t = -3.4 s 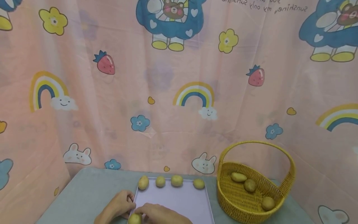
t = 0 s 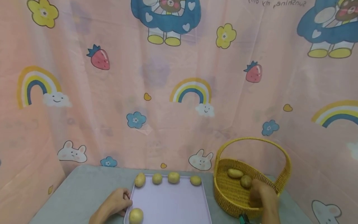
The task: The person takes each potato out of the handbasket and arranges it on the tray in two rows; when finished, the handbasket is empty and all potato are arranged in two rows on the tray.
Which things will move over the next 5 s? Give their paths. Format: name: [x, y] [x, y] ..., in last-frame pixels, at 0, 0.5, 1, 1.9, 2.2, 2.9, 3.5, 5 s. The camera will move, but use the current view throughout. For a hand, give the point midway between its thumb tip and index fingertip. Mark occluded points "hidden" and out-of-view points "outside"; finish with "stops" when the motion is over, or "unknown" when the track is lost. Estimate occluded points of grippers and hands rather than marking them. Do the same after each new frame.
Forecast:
oval tan potato: hidden hidden hidden [224, 165] [220, 166] [214, 162] [190, 171] [155, 219]

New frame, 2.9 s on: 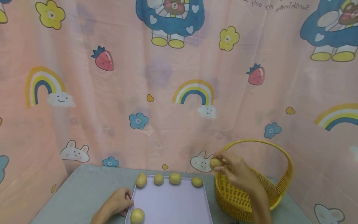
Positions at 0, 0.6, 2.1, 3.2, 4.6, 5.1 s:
oval tan potato: [216, 164] [192, 172] [156, 220] stops
right hand: [217, 164] [191, 174] [159, 219] [180, 188] unknown

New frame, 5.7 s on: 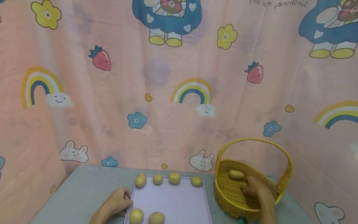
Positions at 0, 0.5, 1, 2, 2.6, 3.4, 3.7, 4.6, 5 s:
darker speckled potato: [245, 186] [239, 177] [235, 171] [217, 173] [194, 186] [176, 219] stops
right hand: [248, 185] [239, 177] [237, 171] [217, 172] [196, 186] [180, 218] stops

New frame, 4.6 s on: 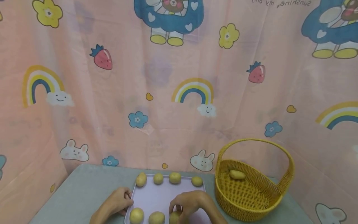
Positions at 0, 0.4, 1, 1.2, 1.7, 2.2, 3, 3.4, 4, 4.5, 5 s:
elongated yellow potato: [238, 175] [238, 175] [238, 175] [238, 175] [238, 175] [237, 175] [236, 175] [236, 184] [235, 185] [231, 176] hidden
right hand: [180, 218] [180, 219] [180, 218] [181, 217] [194, 199] [225, 174] [239, 171] [238, 181] [237, 186] [233, 179] unknown

